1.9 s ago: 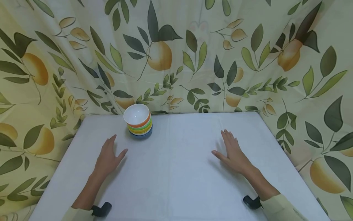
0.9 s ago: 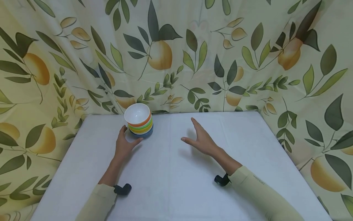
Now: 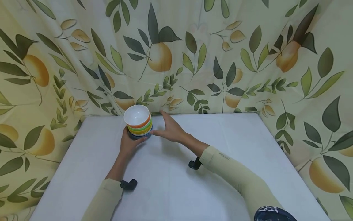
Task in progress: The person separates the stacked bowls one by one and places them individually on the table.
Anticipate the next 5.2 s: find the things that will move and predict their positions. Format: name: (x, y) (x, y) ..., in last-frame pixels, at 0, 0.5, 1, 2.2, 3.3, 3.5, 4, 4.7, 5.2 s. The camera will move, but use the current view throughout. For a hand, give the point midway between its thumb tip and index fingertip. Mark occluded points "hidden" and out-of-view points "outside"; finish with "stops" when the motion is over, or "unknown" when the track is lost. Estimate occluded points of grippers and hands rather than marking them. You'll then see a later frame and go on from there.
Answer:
white bowl: (136, 115) (136, 115) (137, 115) (136, 112) (164, 112) (166, 117) (167, 124) stops
right hand: (162, 120) (150, 116) (144, 117) (144, 113) (171, 112) (173, 116) (174, 124) (175, 127) (175, 128)

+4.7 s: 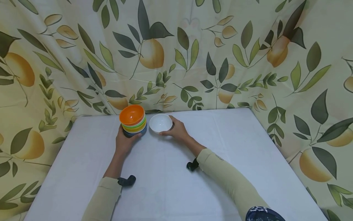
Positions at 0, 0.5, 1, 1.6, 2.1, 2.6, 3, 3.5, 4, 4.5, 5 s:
right hand: (169, 124) (169, 125) (169, 127) (169, 127) (169, 126) (164, 117) (155, 114) (146, 113) (139, 115) stops

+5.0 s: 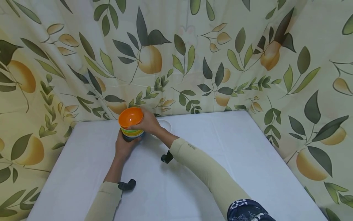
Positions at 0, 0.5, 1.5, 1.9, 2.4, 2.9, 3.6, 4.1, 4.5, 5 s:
orange bowl: (131, 117) (133, 115) (145, 111) (154, 113) (162, 115) (173, 115) (182, 119) (184, 123) (185, 125) (185, 126)
right hand: (138, 117) (140, 115) (154, 111) (161, 113) (169, 115) (181, 115) (188, 119) (191, 123) (192, 125) (194, 127)

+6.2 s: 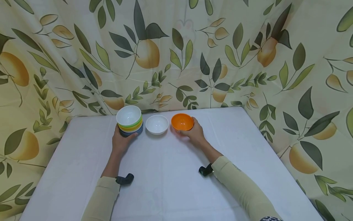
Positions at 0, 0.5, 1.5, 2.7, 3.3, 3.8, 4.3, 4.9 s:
white bowl: (129, 116) (129, 116) (129, 116) (128, 116) (128, 116) (128, 117) (128, 113) (140, 111)
right hand: (191, 123) (193, 121) (157, 110) (137, 117) (137, 116) (136, 116) (136, 114) (149, 110)

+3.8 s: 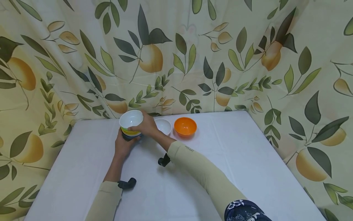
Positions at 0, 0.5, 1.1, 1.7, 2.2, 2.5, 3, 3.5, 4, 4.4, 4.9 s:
white bowl: (131, 120) (131, 116) (143, 114) (158, 112) (171, 113) (179, 114) (190, 115) (203, 117) (208, 119) (209, 122) (209, 124)
right hand: (140, 120) (139, 118) (152, 114) (166, 113) (179, 114) (186, 114) (197, 116) (209, 118) (215, 121) (216, 123) (216, 126)

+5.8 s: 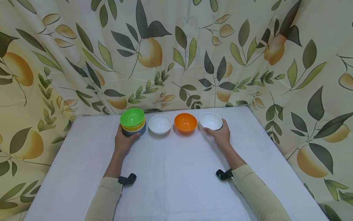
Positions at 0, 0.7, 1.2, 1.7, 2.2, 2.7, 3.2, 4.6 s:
right hand: (218, 123) (223, 118) (202, 108) (165, 109) (151, 111) (145, 115) (143, 118) (140, 117)

